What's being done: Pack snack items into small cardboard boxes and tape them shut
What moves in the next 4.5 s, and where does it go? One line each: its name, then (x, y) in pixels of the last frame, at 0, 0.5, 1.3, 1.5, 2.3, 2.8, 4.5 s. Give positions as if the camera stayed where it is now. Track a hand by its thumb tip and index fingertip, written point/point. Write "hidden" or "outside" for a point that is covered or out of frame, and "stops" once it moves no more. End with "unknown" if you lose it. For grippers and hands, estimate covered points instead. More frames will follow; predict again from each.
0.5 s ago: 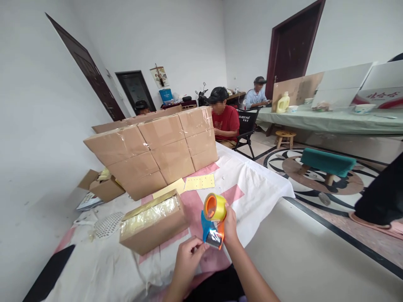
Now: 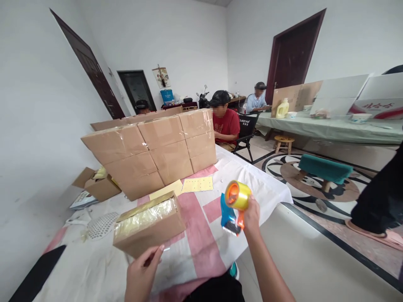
long cardboard box with yellowish tape: (149, 225) (149, 225) (149, 225) (149, 223) (151, 220) (152, 239) (161, 222)
orange and blue tape dispenser: (234, 206) (216, 200) stops
left hand: (162, 247)/(160, 254) (148, 244)/(150, 236) (98, 263)/(100, 262) (138, 235)/(138, 220) (156, 235)/(153, 219) (152, 264)/(152, 246) (121, 191)/(119, 196)
right hand: (250, 195)/(239, 202) (219, 193)/(225, 197) (145, 207)/(149, 210) (151, 203)/(154, 205) (174, 199)/(173, 195) (196, 166)/(195, 167) (176, 196)/(175, 209)

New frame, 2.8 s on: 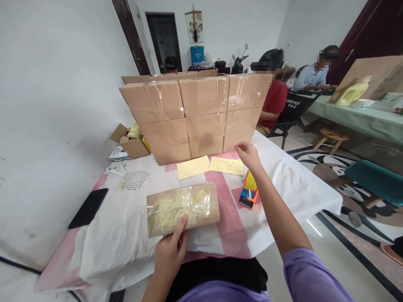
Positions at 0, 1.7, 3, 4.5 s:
long cardboard box with yellowish tape: (183, 209) (192, 196) (194, 192) (195, 197)
left hand: (184, 232)/(185, 217) (152, 154)/(150, 158) (235, 195)/(235, 202) (177, 185)/(165, 179)
right hand: (237, 148)/(235, 148) (209, 175)/(205, 186) (232, 200)/(231, 199) (220, 213)/(214, 200)

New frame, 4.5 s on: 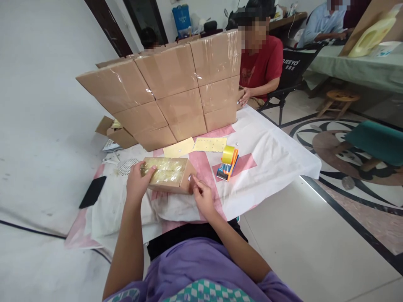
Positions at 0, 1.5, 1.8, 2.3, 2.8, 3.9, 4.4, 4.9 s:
long cardboard box with yellowish tape: (167, 174) (166, 176) (166, 172) (256, 110) (250, 109) (236, 105) stops
small cardboard box with yellowish tape: (119, 134) (119, 134) (119, 134) (119, 134) (119, 134) (117, 128) (82, 139) (151, 162)
left hand: (154, 166)/(146, 162) (139, 169)/(137, 166) (135, 169)/(144, 166) (237, 91)/(237, 93) (174, 150)/(178, 155) (104, 137)/(106, 138) (84, 152)/(89, 152) (130, 160)/(136, 162)
right hand: (195, 186)/(190, 176) (185, 197)/(196, 167) (184, 196)/(194, 160) (252, 139)/(278, 124) (240, 124)/(265, 112) unknown

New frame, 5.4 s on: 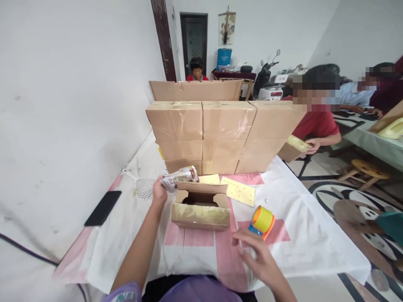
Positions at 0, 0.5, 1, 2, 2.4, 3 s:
small cardboard box with yellowish tape: (201, 207) (197, 209) (195, 218) (204, 212) (204, 208) (200, 210)
white Super Meal snack pouch: hidden (170, 185) (178, 192) (211, 201) (209, 205) (198, 206)
right hand: (237, 247)/(229, 237) (208, 212)/(203, 209) (202, 259)/(195, 224) (224, 212)/(230, 193) (223, 211)/(221, 200) (208, 213)/(202, 205)

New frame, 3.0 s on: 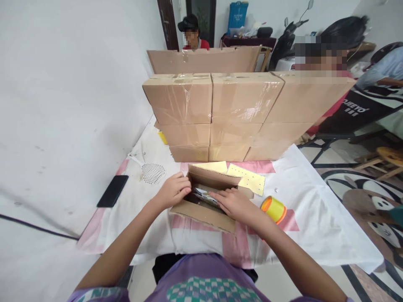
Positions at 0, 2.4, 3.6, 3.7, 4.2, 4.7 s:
orange and blue tape dispenser: (273, 211) (273, 211) (261, 215) (262, 216) stops
small cardboard box with yellowish tape: (208, 200) (201, 192) (202, 190) (203, 191) (198, 192) (198, 192)
left hand: (192, 189)/(190, 193) (193, 204)/(201, 195) (217, 211)/(219, 194) (220, 213)/(222, 196) (261, 228)/(260, 220) (259, 221)/(253, 211)
right hand: (216, 203)/(209, 194) (223, 203)/(220, 196) (262, 216)/(256, 209) (266, 217)/(259, 208) (282, 215)/(262, 212) unknown

